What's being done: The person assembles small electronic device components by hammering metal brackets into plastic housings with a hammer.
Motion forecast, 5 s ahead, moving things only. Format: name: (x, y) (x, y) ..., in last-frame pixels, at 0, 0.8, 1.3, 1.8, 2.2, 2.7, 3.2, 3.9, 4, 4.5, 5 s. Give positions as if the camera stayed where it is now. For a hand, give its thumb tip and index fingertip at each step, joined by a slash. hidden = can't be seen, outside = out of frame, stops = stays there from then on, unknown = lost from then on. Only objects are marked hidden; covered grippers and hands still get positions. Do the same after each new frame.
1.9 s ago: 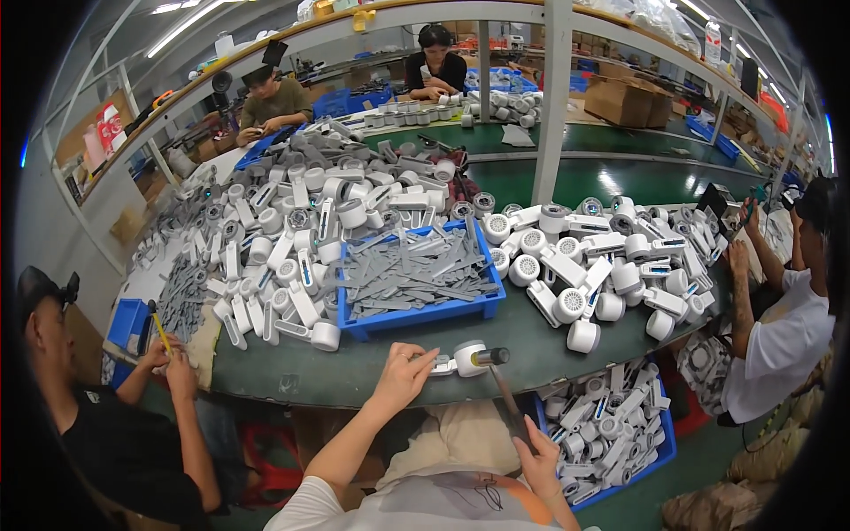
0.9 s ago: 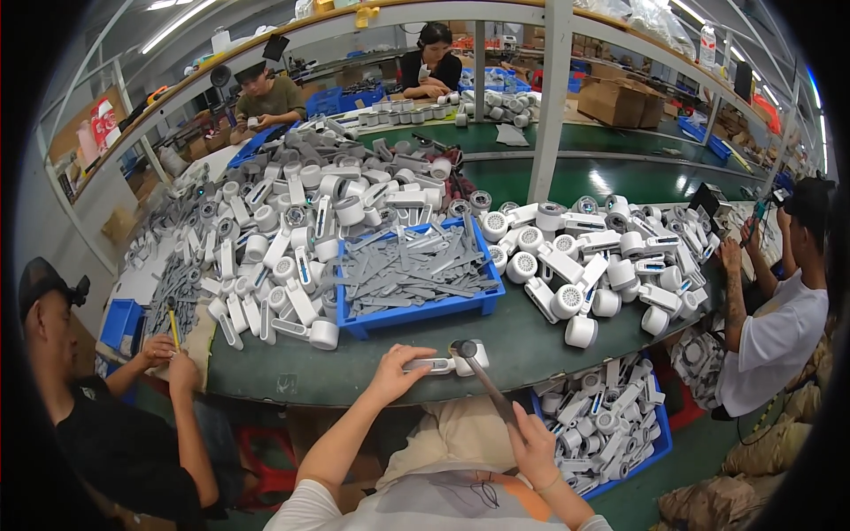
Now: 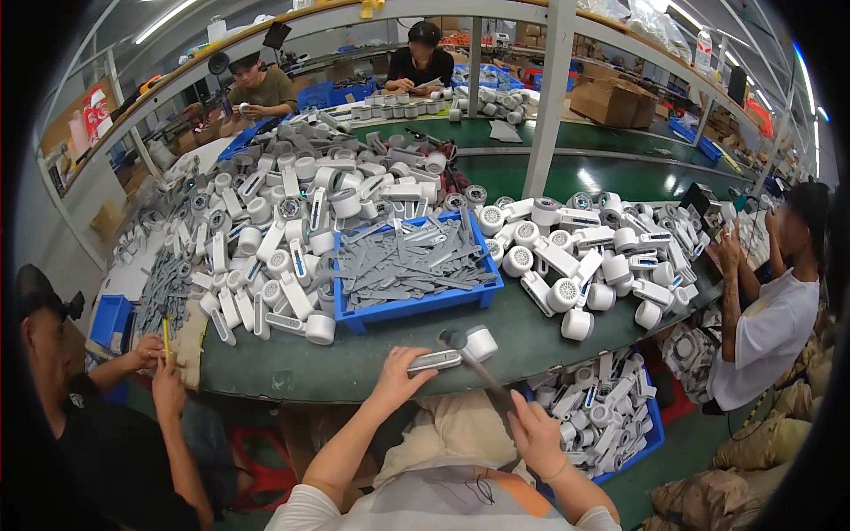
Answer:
small mallet hammer: (485, 376) (486, 382) (453, 365) (455, 378) (470, 380) (494, 371) (491, 366) (483, 367) (481, 368) (507, 381) (567, 383)
white handheld fan housing: (454, 354) (462, 346) (460, 339) (452, 346) (452, 348) (449, 348) (450, 346) (260, 323) (226, 307) (246, 245) hidden
white handheld fan housing: (572, 285) (572, 285) (572, 285) (572, 285) (572, 285) (572, 285) (572, 285) (572, 285) (572, 285) (572, 285) (568, 305)
left hand: (433, 367)/(426, 354) (438, 368)/(435, 354) (441, 356)/(414, 317) (428, 369)/(409, 337) (430, 371)/(408, 335) (424, 372)/(421, 350) (427, 366)/(424, 345) (256, 351)/(248, 334) (227, 319)/(219, 306) (264, 258)/(259, 242) (569, 323)/(563, 288)
right hand: (512, 417)/(511, 392) (498, 420)/(492, 396) (490, 402)/(483, 375) (494, 413)/(485, 391) (505, 418)/(499, 395) (518, 408)/(517, 384) (519, 405)/(518, 380) (500, 408)/(502, 385) (497, 409)/(500, 386) (512, 424)/(526, 401) (551, 430)/(570, 409)

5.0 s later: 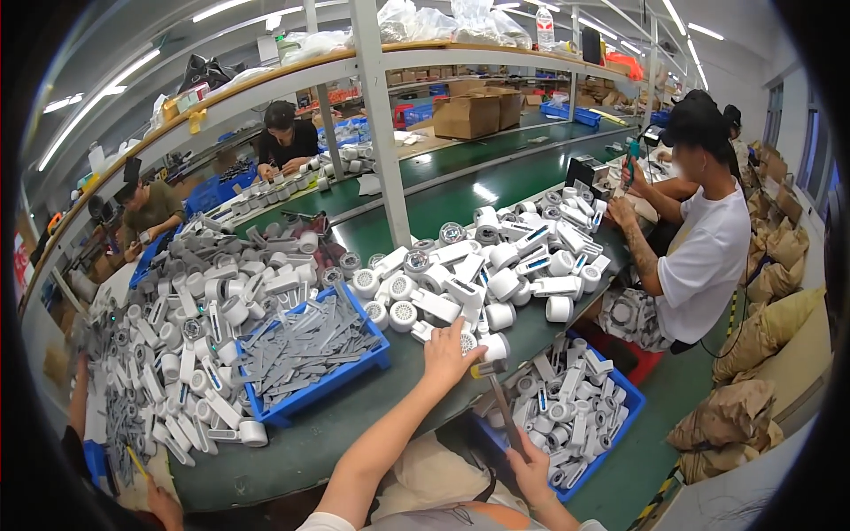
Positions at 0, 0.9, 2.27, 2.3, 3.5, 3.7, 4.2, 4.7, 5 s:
small mallet hammer: (502, 405) (505, 397) (453, 409) (451, 408) (434, 426) (425, 434) (408, 425) (395, 428) (381, 447)
white handheld fan housing: (469, 336) (460, 347) (360, 424) (360, 424) (369, 418) stops
left hand: (480, 350)/(461, 320) (467, 362)/(451, 345) (295, 354)/(287, 354) (296, 348)/(286, 349) (350, 428)/(347, 415) (352, 434)/(352, 421) (353, 429)/(349, 423) (352, 435)/(344, 427) (350, 445)/(337, 431)
right hand: (506, 453)/(516, 427) (510, 440)/(515, 418) (472, 450)/(472, 423) (472, 449)/(472, 425) (464, 470)/(461, 445) (458, 473)/(454, 448) (444, 457)/(433, 436) (441, 458)/(425, 437) (432, 468)/(415, 450)

